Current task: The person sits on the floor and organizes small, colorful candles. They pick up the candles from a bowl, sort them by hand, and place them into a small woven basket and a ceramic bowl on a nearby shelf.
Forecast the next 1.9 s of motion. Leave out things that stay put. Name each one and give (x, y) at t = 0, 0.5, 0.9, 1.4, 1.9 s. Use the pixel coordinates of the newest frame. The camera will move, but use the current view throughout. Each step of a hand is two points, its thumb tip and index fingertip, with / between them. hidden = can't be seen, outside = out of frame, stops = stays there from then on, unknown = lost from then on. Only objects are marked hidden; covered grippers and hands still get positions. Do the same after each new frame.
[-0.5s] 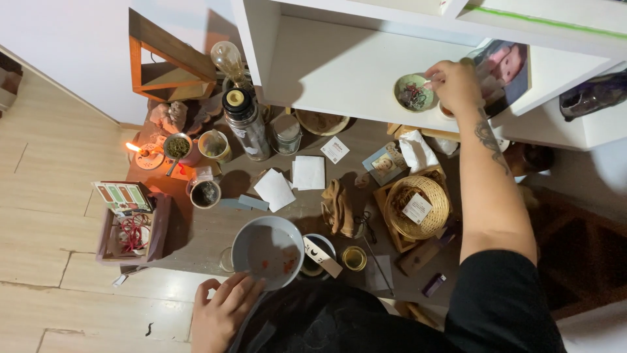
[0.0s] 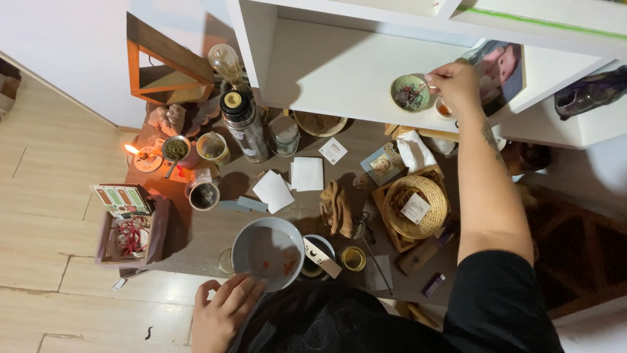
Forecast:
blue-gray bowl: (267, 254) (268, 255) (273, 254) (259, 255) (218, 274)
left hand: (249, 292)/(263, 278) (248, 292)/(263, 280) (254, 291)/(267, 279) (239, 291)/(253, 281) (211, 313)/(212, 314)
right hand: (425, 80)/(429, 76) (431, 91)/(435, 73) (430, 97)/(413, 82) (431, 83)/(425, 67) (280, 231)/(275, 241)

